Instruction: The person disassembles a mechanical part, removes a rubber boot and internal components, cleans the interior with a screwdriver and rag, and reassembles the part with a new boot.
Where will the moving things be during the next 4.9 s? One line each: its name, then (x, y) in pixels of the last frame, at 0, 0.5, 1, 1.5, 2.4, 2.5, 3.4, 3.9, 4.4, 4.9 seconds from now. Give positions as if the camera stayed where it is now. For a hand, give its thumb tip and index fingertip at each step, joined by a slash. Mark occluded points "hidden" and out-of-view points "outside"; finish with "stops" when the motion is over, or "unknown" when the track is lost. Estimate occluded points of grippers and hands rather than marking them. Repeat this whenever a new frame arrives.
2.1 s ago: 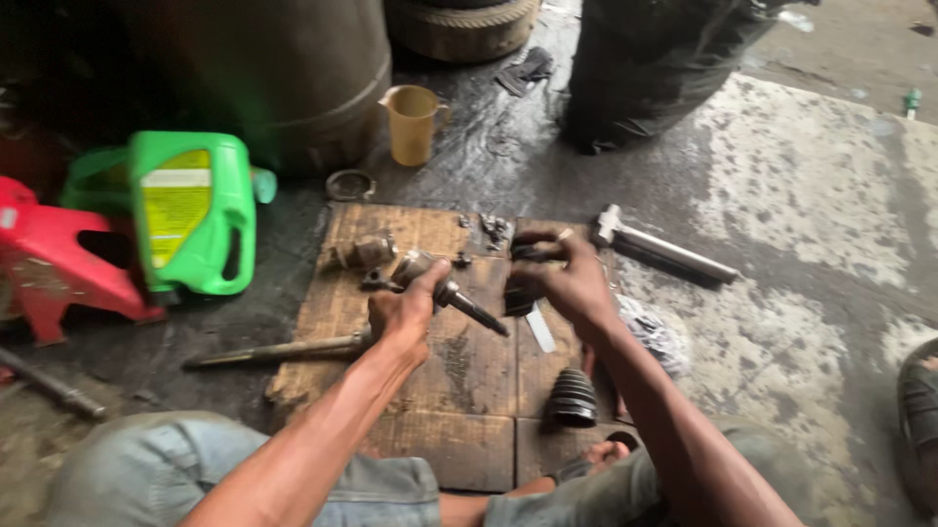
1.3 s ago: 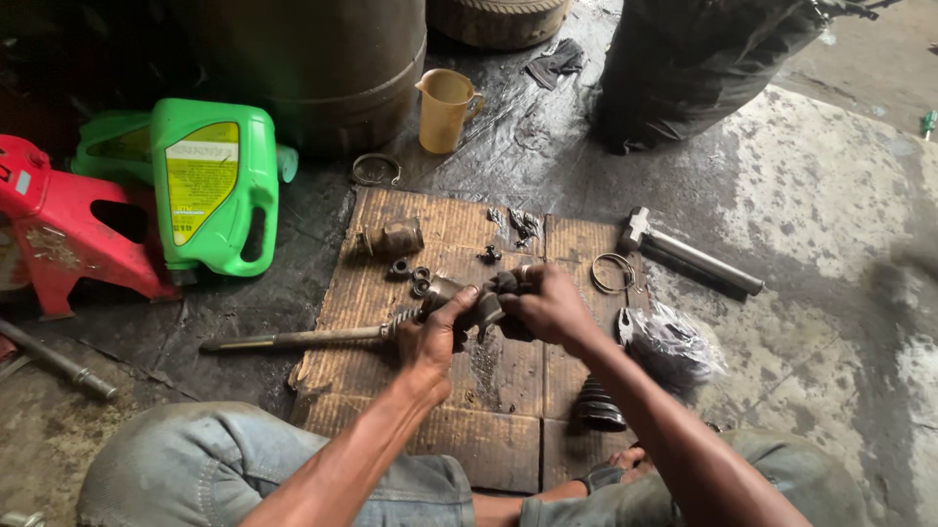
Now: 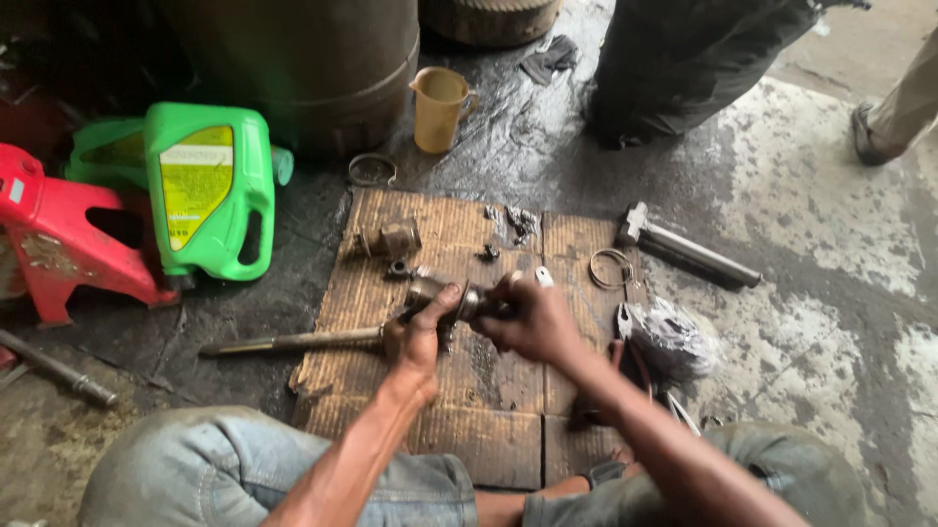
metal CV joint with splined stub: (451, 299) (443, 285) (449, 277) (437, 272) (434, 281) (432, 277) (437, 278) (436, 276) (424, 272) (419, 276)
dark greasy rag: (501, 307) (495, 297) (497, 339) (488, 320) (476, 305) (470, 306) (523, 295) (491, 335) (509, 318) (528, 285)
left hand: (457, 297)/(451, 307) (453, 281)/(445, 293) (453, 282)/(450, 285) (433, 266)/(430, 278) (435, 274)/(437, 280) (433, 273)/(434, 277) (422, 275)/(424, 271) (427, 275)/(430, 274) (412, 268)/(413, 275) (410, 266)/(412, 279)
right hand: (481, 321)/(494, 299) (482, 322)/(482, 299) (473, 311)/(469, 317) (487, 321)/(509, 323) (480, 314)/(490, 263) (484, 316)/(490, 278) (530, 272)/(520, 277) (476, 293)/(470, 311) (501, 308)/(488, 299) (526, 289)/(518, 261)

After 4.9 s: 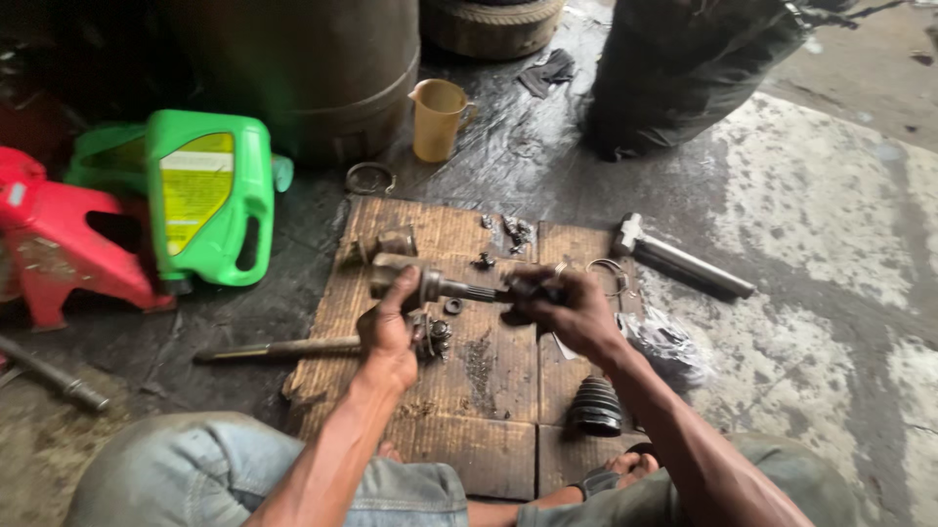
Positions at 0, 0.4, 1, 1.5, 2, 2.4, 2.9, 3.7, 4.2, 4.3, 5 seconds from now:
metal CV joint with splined stub: (422, 283) (423, 274) (445, 268) (418, 274) (429, 269) (431, 273) (442, 279) (455, 280) (480, 274) (490, 271) (525, 270)
dark greasy rag: (531, 294) (499, 297) (543, 290) (496, 299) (506, 326) (543, 283) (492, 339) (496, 345) (509, 347) (518, 349) (555, 315)
left hand: (414, 272)/(415, 285) (414, 270)/(412, 291) (415, 271)/(418, 270) (401, 268)/(402, 286) (406, 272)/(411, 284) (409, 274)/(414, 286) (425, 282)/(432, 282) (437, 282)/(433, 278) (460, 273)/(450, 269) (467, 267)/(453, 261) (491, 241)/(459, 252)
right hand: (529, 298)/(522, 270) (493, 303)/(490, 274) (532, 292)/(540, 277) (478, 313)/(480, 304) (500, 295)/(500, 300) (541, 257)/(525, 250) (490, 315)/(492, 302) (479, 307)/(482, 298) (479, 308)/(483, 290) (478, 307)/(486, 284) (504, 309)/(512, 289)

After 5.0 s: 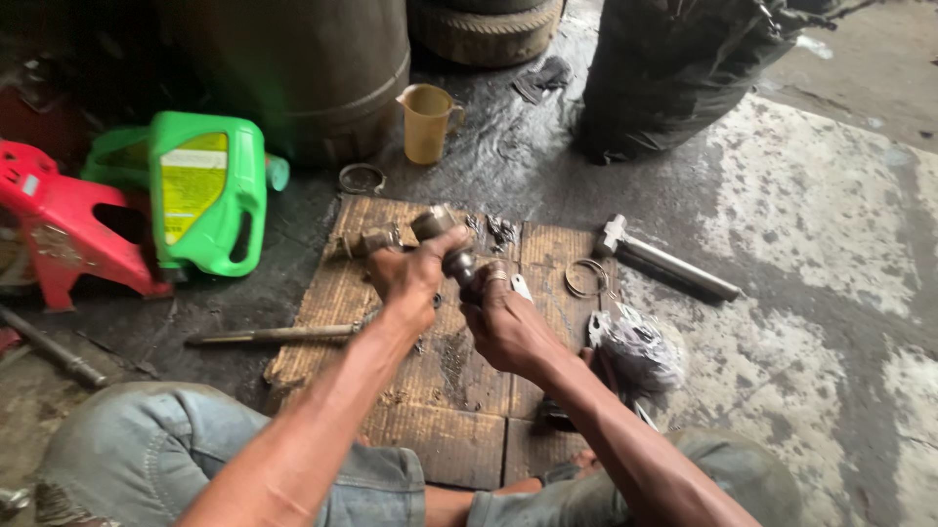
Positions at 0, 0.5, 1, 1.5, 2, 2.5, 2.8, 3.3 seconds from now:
metal CV joint with splined stub: (450, 247) (456, 261) (463, 318) (482, 337) stops
dark greasy rag: (476, 290) (492, 310) (546, 281) (533, 304) (516, 354) stops
clear plastic bag of dark grease: (640, 353) (640, 353) (640, 353) (640, 353) (640, 353) (584, 264) (518, 265) (531, 293)
left hand: (456, 232)/(430, 244) (458, 239)/(432, 254) (483, 298)/(449, 285) (508, 291)/(517, 300) (485, 302)/(476, 304) (490, 268)/(482, 248) (514, 259)/(501, 242) (526, 250)/(540, 236)
right hand: (470, 299)/(482, 280) (491, 313)/(501, 296) (531, 289)/(546, 267) (519, 262)/(525, 249) (534, 273)/(550, 256) (617, 237)/(607, 238) (551, 216)/(530, 227) (536, 222)/(536, 258)

